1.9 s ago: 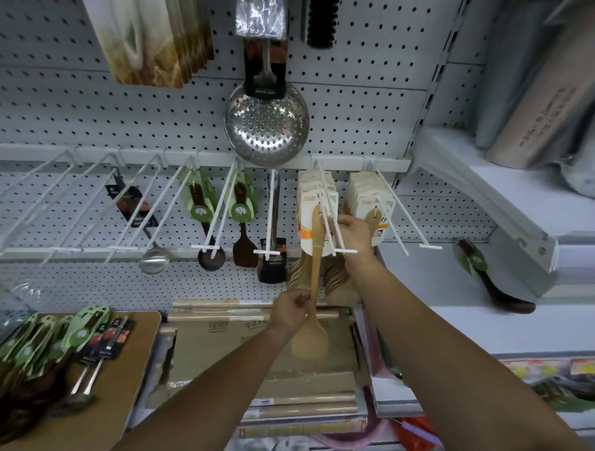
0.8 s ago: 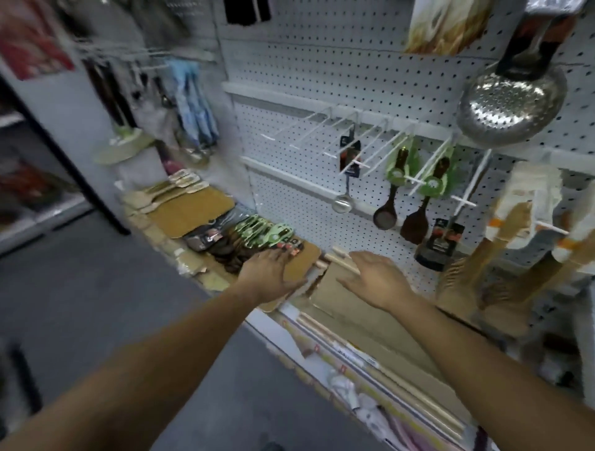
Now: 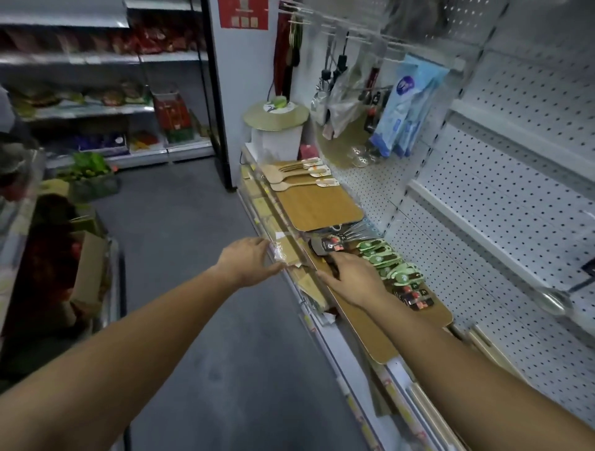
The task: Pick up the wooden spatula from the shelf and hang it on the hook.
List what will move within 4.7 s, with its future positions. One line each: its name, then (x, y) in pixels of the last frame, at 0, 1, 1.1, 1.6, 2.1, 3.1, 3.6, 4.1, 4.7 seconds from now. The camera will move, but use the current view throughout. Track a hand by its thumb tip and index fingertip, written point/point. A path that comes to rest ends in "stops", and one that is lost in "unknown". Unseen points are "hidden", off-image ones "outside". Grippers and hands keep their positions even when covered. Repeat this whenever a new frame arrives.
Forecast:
wooden spatula with white card: (292, 174) (292, 174) (292, 174) (292, 174) (292, 174) (295, 172) (286, 167) (282, 166) (263, 206)
wooden spatula with white card: (300, 184) (300, 184) (300, 184) (300, 184) (300, 184) (301, 184) (290, 180) (275, 179) (231, 231)
left hand: (284, 262)/(267, 239) (242, 156)/(234, 152) (238, 151)/(232, 147) (247, 150)/(249, 149) (259, 155)/(267, 156) (294, 171)/(296, 171) (281, 166)/(283, 167) (271, 165)/(277, 166) (250, 204)/(259, 205)
right hand: (314, 269)/(331, 255) (263, 156)/(276, 152) (259, 153)/(274, 150) (269, 159)/(284, 161) (282, 171)/(294, 173) (302, 182)/(304, 182) (285, 177)/(288, 183) (271, 177)/(273, 177) (228, 226)/(234, 229)

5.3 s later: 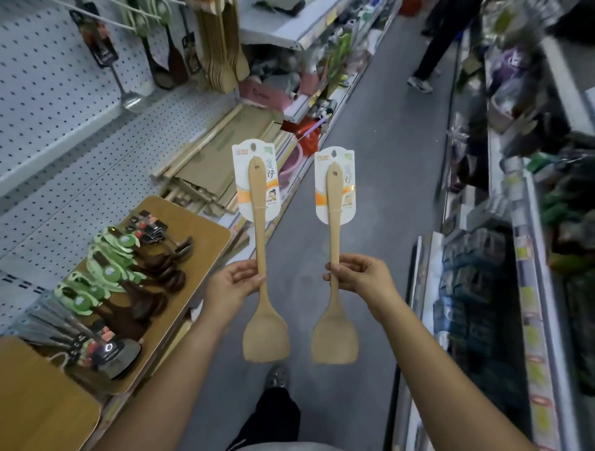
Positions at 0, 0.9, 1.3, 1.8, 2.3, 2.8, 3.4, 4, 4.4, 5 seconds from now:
wooden spatula with white card: (260, 253) (320, 123) (309, 92) (288, 65) (285, 46) (275, 56) (284, 59) (293, 30) (287, 33) (270, 30)
wooden spatula with white card: (335, 256) (367, 113) (345, 78) (318, 33) (303, 18) (274, 5) outside stops
left hand: (263, 278)/(259, 264) (326, 137)/(321, 132) (316, 104)/(311, 100) (298, 74)/(291, 71) (296, 55)/(290, 51) (289, 64)/(283, 61) (297, 68)/(292, 65) (302, 53)/(297, 48) (295, 53)/(289, 50) (279, 49)/(275, 46)
right hand: (334, 267)/(334, 261) (367, 126)/(363, 126) (347, 90)/(343, 91) (319, 43)/(315, 46) (301, 25)/(299, 28) (273, 12)/(272, 17) (265, 2)/(260, 8) outside outside outside

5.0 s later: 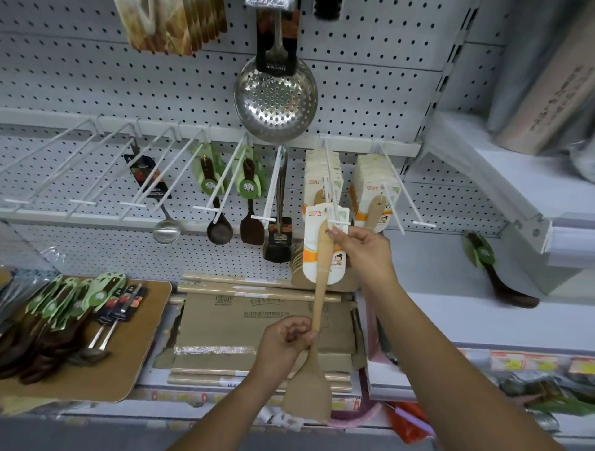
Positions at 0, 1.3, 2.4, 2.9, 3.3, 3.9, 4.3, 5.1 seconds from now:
wooden spatula with white card: (318, 307) (315, 247) stops
left hand: (315, 337)/(312, 327) (242, 312)/(238, 308) outside outside outside outside outside outside
right hand: (332, 230)/(332, 231) (325, 290)/(331, 277) outside outside outside outside outside outside

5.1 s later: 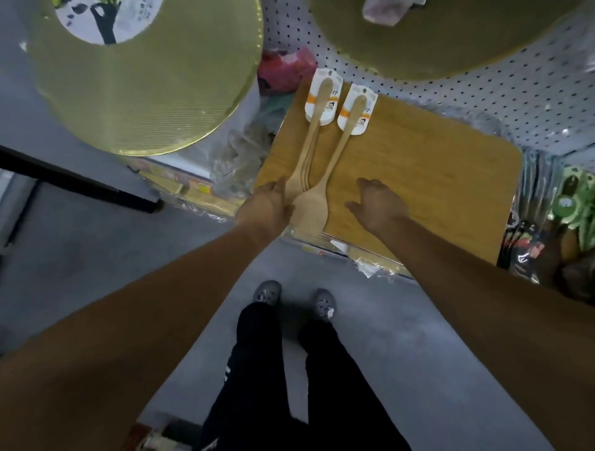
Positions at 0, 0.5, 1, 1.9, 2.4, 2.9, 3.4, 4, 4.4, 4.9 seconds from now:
wooden spatula with white card: (305, 153) (306, 148) (297, 151) (392, 223) outside outside outside outside outside outside
wooden spatula with white card: (332, 165) (333, 155) (338, 174) (491, 293) outside outside outside outside outside outside
left hand: (292, 205)/(280, 176) (307, 153)/(298, 150) (292, 163)/(287, 155) (362, 262)/(369, 237) outside outside outside outside outside outside
right hand: (347, 202)/(360, 187) (323, 155)/(337, 164) (330, 165)/(336, 168) (462, 321)/(466, 307) outside outside outside outside outside outside

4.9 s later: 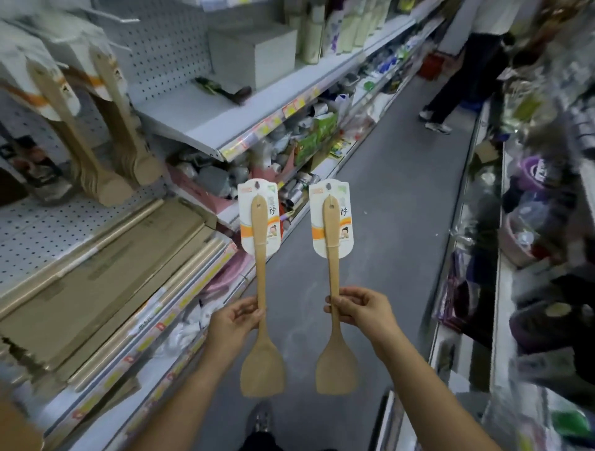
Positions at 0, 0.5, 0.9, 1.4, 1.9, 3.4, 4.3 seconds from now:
wooden spatula with white card: (261, 288) (231, 245) (180, 245) (142, 227) (138, 223) (156, 199) (147, 196)
wooden spatula with white card: (335, 288) (310, 203) (258, 178) (195, 141) (167, 120) (109, 60) (109, 60)
left hand: (262, 311)/(263, 299) (249, 254)/(243, 244) (207, 244)/(199, 234) (157, 220)/(148, 210) (153, 211)/(144, 204) (173, 198)/(167, 189) (162, 194)/(153, 187)
right hand: (337, 298)/(336, 293) (313, 215)/(309, 214) (262, 187)/(257, 188) (200, 145)/(196, 147) (172, 126)/(168, 128) (121, 117)/(115, 112) (110, 115)/(103, 111)

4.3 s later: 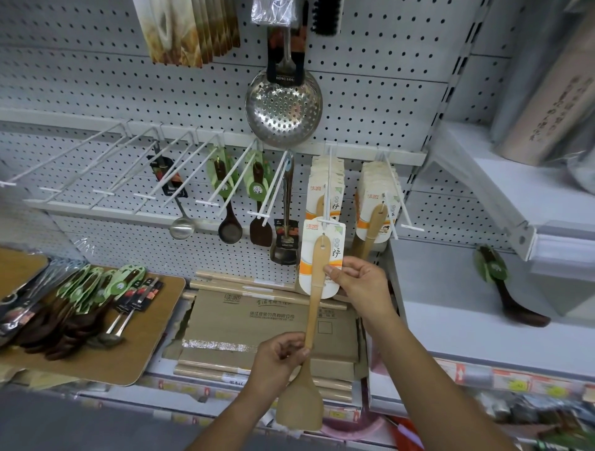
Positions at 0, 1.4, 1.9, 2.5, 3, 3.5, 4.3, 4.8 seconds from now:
wooden spatula with white card: (311, 324) (313, 303) (317, 273) (318, 245) (318, 245) hidden hidden hidden
left hand: (306, 353)/(308, 340) (307, 327)/(308, 314) (310, 294)/(313, 284) (248, 310)/(243, 298) (75, 376)/(55, 368) outside outside outside
right hand: (327, 271)/(327, 263) (325, 247)/(327, 243) (327, 226)/(330, 221) (303, 296)/(308, 284) (133, 356)/(145, 329) outside outside outside

